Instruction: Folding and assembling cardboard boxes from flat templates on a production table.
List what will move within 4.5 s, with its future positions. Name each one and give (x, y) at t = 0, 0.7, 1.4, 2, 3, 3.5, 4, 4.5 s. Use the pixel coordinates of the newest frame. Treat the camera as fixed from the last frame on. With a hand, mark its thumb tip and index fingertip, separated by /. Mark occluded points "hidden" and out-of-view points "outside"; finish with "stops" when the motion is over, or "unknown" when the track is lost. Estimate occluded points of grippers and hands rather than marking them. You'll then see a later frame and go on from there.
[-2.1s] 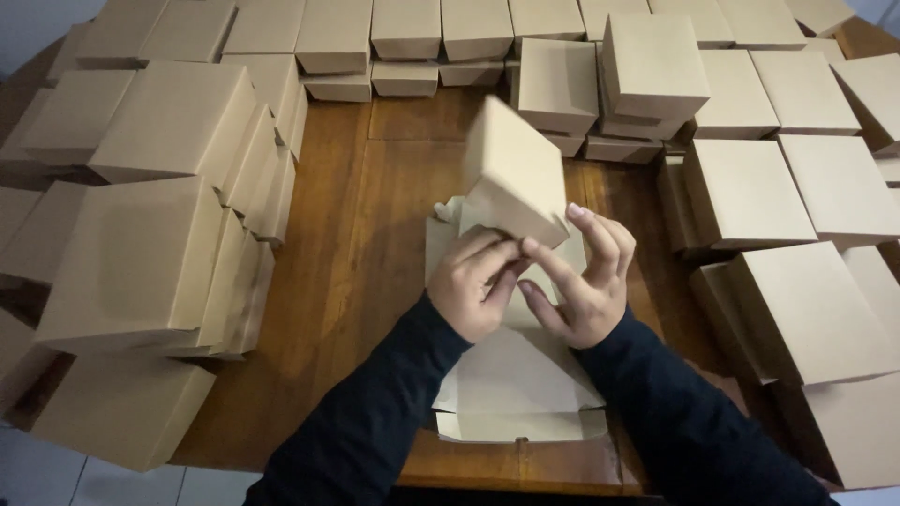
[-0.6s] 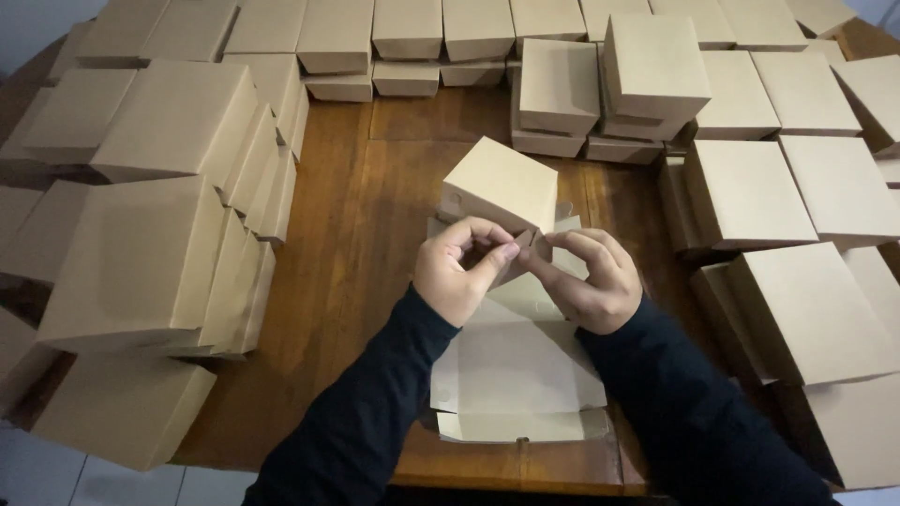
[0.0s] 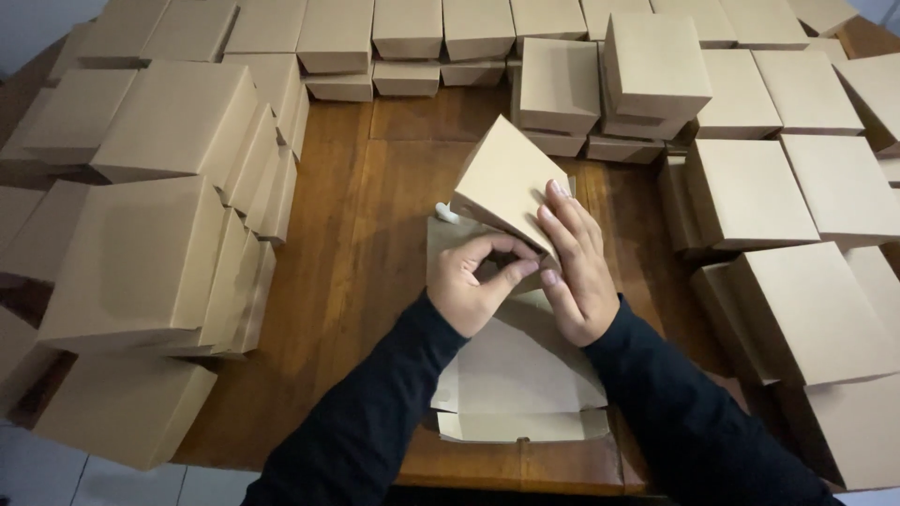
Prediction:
brown cardboard box with hinged lid: (512, 194) (531, 184) (504, 189) (521, 197) (492, 229) (503, 233) (505, 234) (508, 225)
left hand: (537, 258)/(533, 250) (506, 240)/(495, 195) (518, 247)/(431, 176) (483, 232)/(420, 179) (521, 264)/(527, 258) (521, 264)/(527, 262) (527, 255)/(529, 257) (540, 260)/(547, 253)
right hand: (547, 275)/(541, 206) (572, 239)/(622, 183) (544, 286)/(550, 250) (533, 263)/(545, 258) (549, 270)/(580, 258) (535, 271)/(551, 258) (552, 279)/(538, 266) (539, 282)/(534, 236)

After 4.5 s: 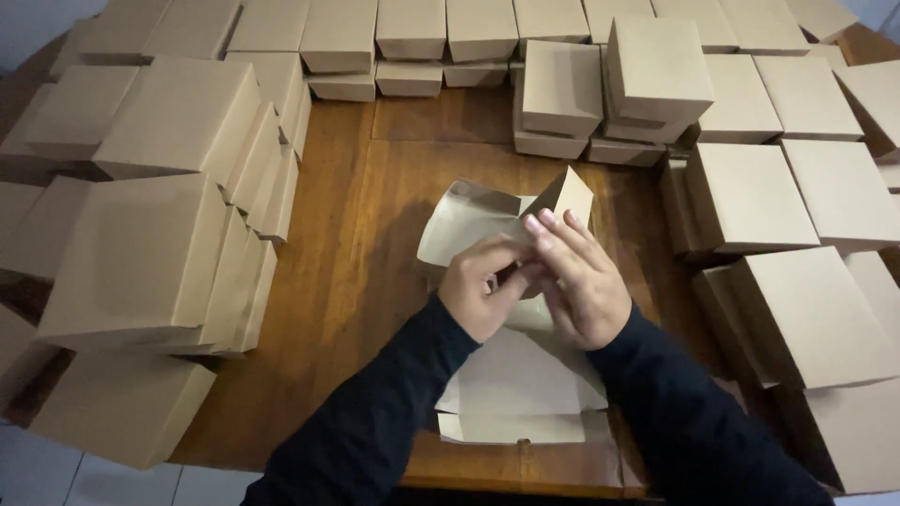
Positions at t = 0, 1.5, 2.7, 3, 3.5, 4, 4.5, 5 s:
brown cardboard box with hinged lid: (509, 225) (503, 196) (548, 209) (552, 185) (566, 209) (538, 207) (505, 209) (514, 221)
left hand: (541, 259)/(548, 252) (526, 255)/(513, 229) (503, 288)/(507, 289) (465, 225)/(457, 189) (538, 325)/(445, 180) (552, 346)/(488, 208) (529, 277)/(493, 201) (538, 291)/(518, 221)
right hand: (540, 281)/(535, 236) (556, 248)/(567, 245) (687, 235)/(635, 178) (631, 246)/(626, 166) (647, 258)/(620, 180) (594, 237)/(589, 195) (566, 278)/(551, 205) (579, 239)/(516, 232)

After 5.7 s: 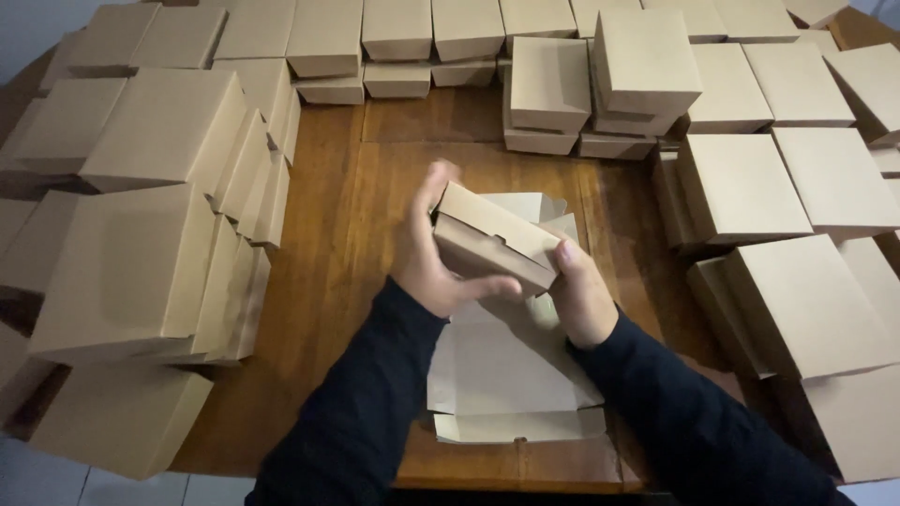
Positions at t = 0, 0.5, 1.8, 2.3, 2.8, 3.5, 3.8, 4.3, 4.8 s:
brown cardboard box with hinged lid: (498, 239) (498, 134) (559, 57) stops
left hand: (525, 294)/(436, 163) (397, 193)/(366, 162) (443, 217)/(433, 200) (444, 218)/(435, 201) (441, 211)/(428, 203) (482, 238)/(464, 208) stops
right hand: (555, 231)/(509, 209) (517, 191)/(538, 140) (545, 230)/(568, 197) (557, 216)/(565, 209) (554, 213)/(567, 215) (510, 244)/(522, 206) stops

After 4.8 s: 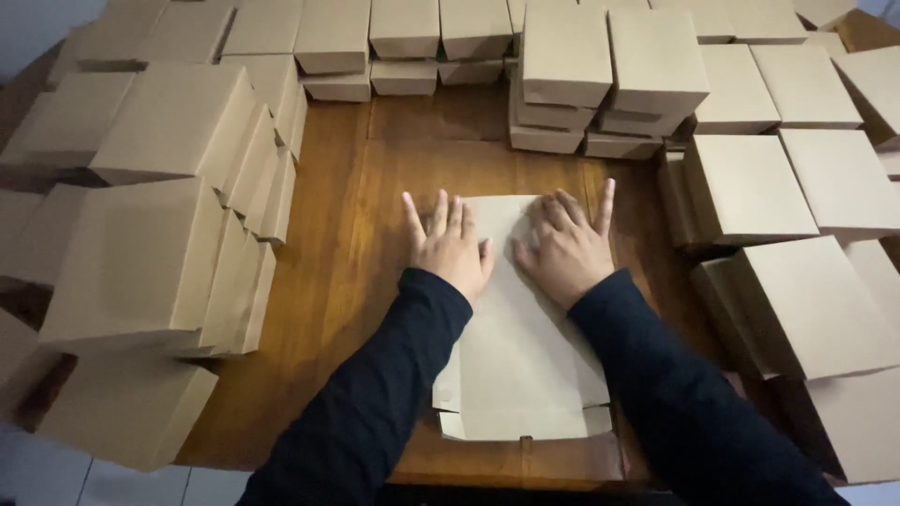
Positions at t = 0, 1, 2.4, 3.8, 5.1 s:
left hand: (489, 242)/(467, 207) (488, 245)/(472, 216) (491, 247)/(475, 219) (490, 247)/(473, 217) (447, 222)/(446, 188)
right hand: (517, 241)/(534, 205) (514, 241)/(532, 218) (520, 234)/(534, 222) (520, 234)/(533, 219) (563, 210)/(566, 193)

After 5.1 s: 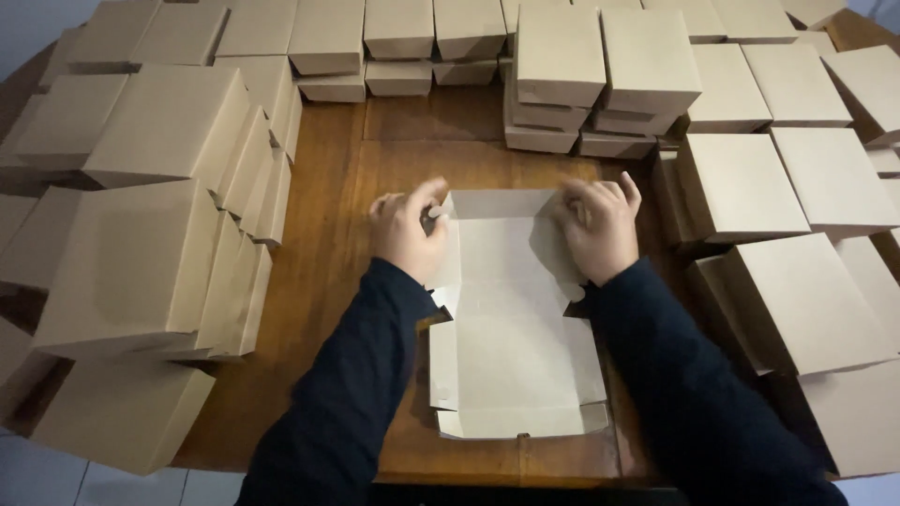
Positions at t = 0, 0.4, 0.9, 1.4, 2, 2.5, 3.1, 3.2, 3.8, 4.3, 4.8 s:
left hand: (442, 222)/(440, 188) (495, 275)/(506, 247) (477, 261)/(481, 233) (464, 256)/(463, 235) (499, 271)/(501, 241) (481, 261)/(491, 239) (460, 262)/(459, 240) (494, 273)/(499, 246) (468, 270)/(473, 240) (454, 260)/(458, 246) (483, 269)/(490, 242)
right hand: (557, 209)/(560, 192) (524, 279)/(512, 243) (532, 254)/(521, 240) (545, 245)/(549, 240) (523, 263)/(507, 243) (520, 261)/(510, 240) (534, 253)/(541, 240) (510, 270)/(507, 243) (522, 251)/(519, 243) (541, 248)/(545, 242) (520, 258)/(518, 244)

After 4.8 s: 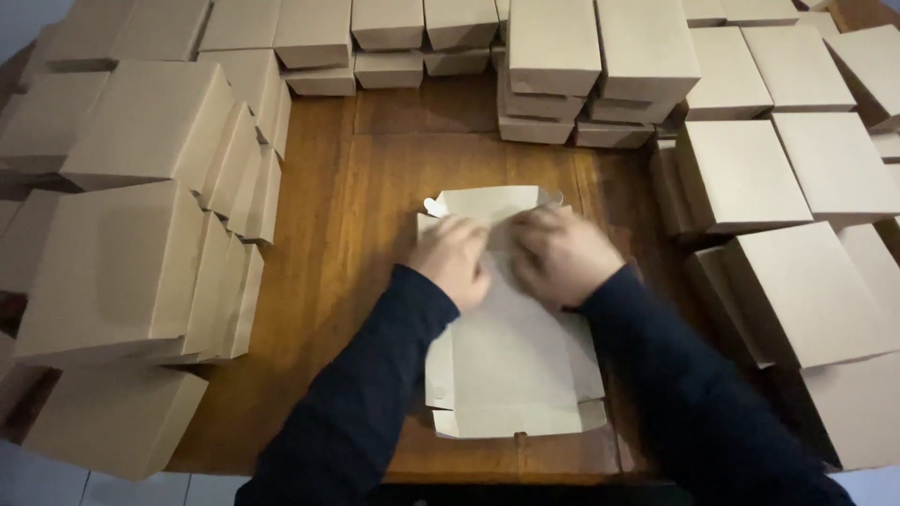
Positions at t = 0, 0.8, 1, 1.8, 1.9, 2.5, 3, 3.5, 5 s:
left hand: (479, 264)/(487, 237) (452, 254)/(451, 234) (449, 219)/(449, 206) (445, 243)/(418, 218) (443, 240)/(419, 214) (432, 224)/(428, 215) (494, 281)/(500, 240) (505, 286)/(472, 231) (501, 284)/(481, 229)
right hand: (517, 253)/(515, 239) (532, 251)/(536, 218) (545, 212)/(548, 197) (565, 221)/(570, 187) (557, 223)/(556, 199) (518, 258)/(512, 231) (517, 262)/(511, 237) (502, 306)/(509, 230) (495, 299)/(500, 235)

